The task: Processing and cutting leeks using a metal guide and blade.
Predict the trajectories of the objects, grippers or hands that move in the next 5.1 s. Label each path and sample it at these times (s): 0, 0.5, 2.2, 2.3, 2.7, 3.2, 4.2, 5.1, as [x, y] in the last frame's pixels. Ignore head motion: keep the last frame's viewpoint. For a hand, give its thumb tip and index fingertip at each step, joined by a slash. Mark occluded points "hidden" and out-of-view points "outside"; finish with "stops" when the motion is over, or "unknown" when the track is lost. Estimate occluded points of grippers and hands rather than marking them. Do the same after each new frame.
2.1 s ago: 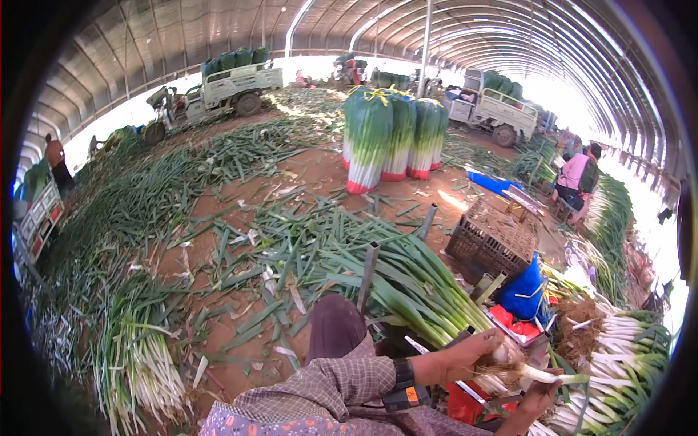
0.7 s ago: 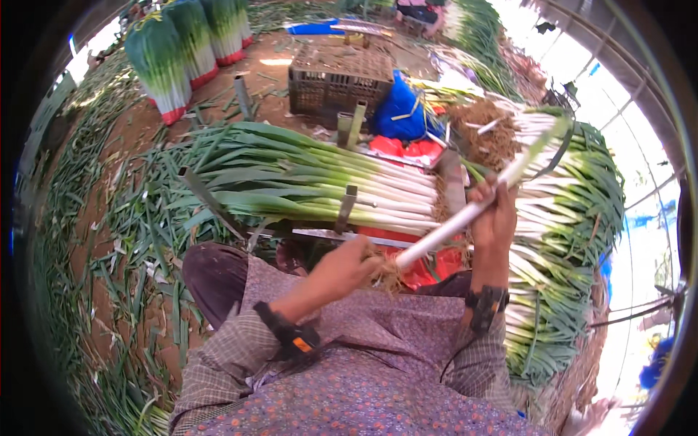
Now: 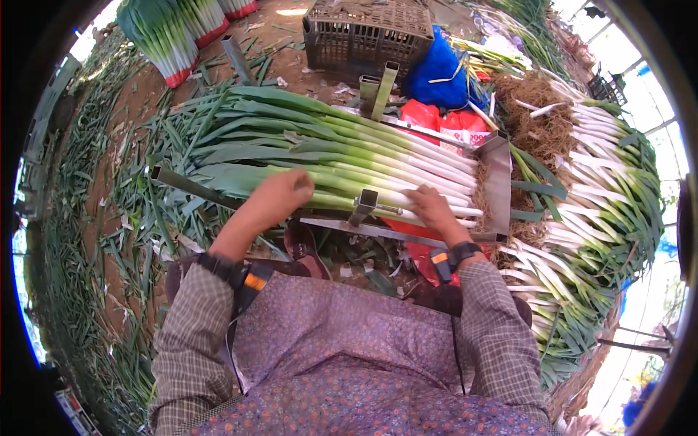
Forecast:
pair of slender leeks: hidden hidden [573, 127] [457, 82] [362, 171] [372, 173] [385, 174] [385, 174]
left hand: [314, 198]/[311, 195] [340, 187]/[335, 183] [343, 192]/[340, 187] [344, 193]/[341, 186] [349, 193]/[347, 186] [365, 179]/[358, 165] [340, 171]/[340, 161] [320, 161]/[320, 148]
right hand: [412, 207]/[404, 194] [587, 248]/[584, 241] [546, 131]/[539, 122] [436, 125]/[439, 105] [392, 192]/[385, 168] [450, 196]/[434, 174] [536, 313]/[534, 310] [534, 334]/[530, 327]

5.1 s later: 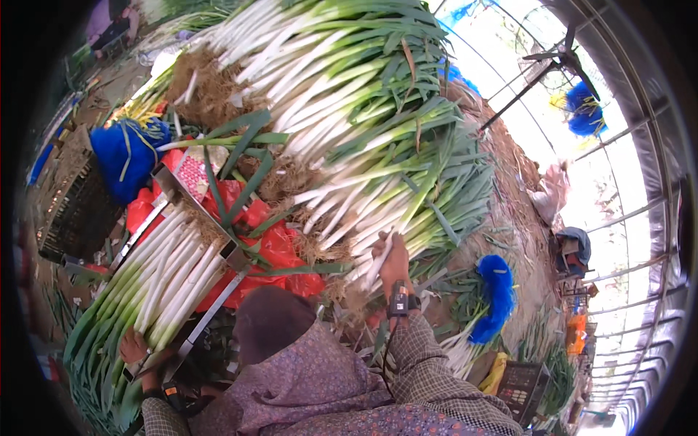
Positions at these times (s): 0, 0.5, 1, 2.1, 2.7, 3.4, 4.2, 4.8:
thick leek with drooping leaves: [386, 251] [64, 366] hidden hidden [93, 416] [123, 384] [149, 355] [154, 340]
left hand: [133, 337]/[125, 329] [74, 373]/[65, 343] unknown
right hand: [392, 231]/[382, 231] [74, 387]/[47, 330] outside outside [214, 409]/[205, 401] [182, 369]/[171, 355] [181, 290]/[174, 285] [182, 262]/[165, 253]

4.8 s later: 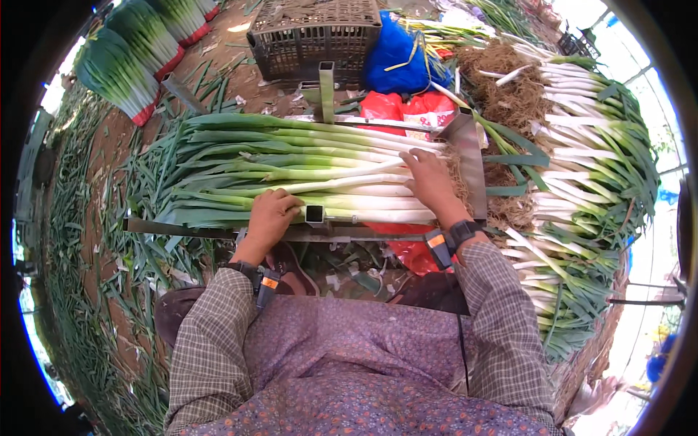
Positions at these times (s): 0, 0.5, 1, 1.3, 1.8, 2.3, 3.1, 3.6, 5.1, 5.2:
left hand: [298, 210]/[298, 205] [303, 210]/[302, 205] [132, 313]/[127, 305] [162, 358]/[159, 355] [172, 328]/[170, 324] [147, 257]/[157, 255] [136, 254]/[136, 271] [161, 232]/[163, 231] [125, 399]/[127, 395] [117, 373]/[121, 368]
right hand: [412, 181]/[407, 161] [422, 202]/[410, 184] [434, 199]/[427, 176] [473, 186]/[471, 174] [428, 132]/[421, 116] outside [200, 119]/[215, 119] [145, 218]/[158, 221] [117, 348]/[126, 339] [137, 349]/[147, 336]

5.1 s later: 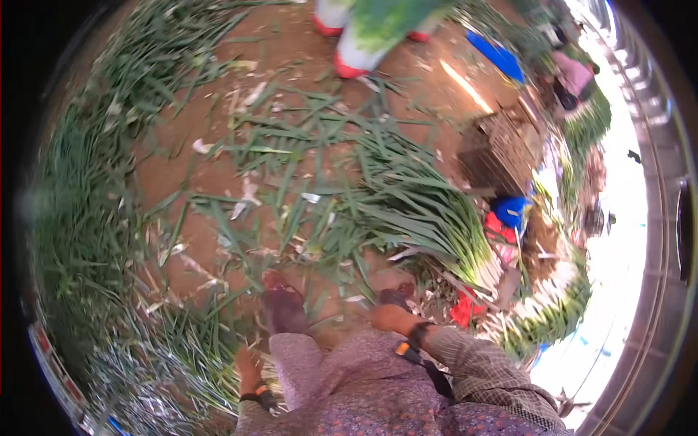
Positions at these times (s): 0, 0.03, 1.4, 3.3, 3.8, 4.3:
thick white-stemmed leek: hidden hidden hidden [476, 339] [529, 333] [509, 256]
left hand: [245, 364]/[242, 358] [262, 339]/[261, 332] [472, 265]/[473, 260] [454, 253]/[455, 248] [455, 259]/[459, 254] [461, 262]/[461, 259]
right hand: [359, 327]/[359, 318] [392, 327]/[393, 318] [480, 309]/[478, 306] [485, 340]/[484, 338] [539, 337]/[540, 331] [506, 267]/[513, 258]

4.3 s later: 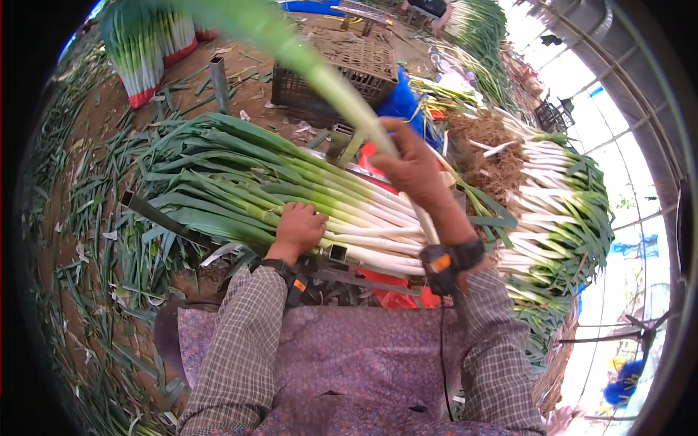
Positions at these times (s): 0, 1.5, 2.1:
thick white-stemmed leek: [376, 136] [334, 184] [343, 180]
left hand: [323, 225]/[325, 220] [286, 178]/[296, 159] [293, 163]/[303, 150]
right hand: [373, 161]/[377, 129] [400, 206]/[397, 196] [436, 205]/[431, 199]

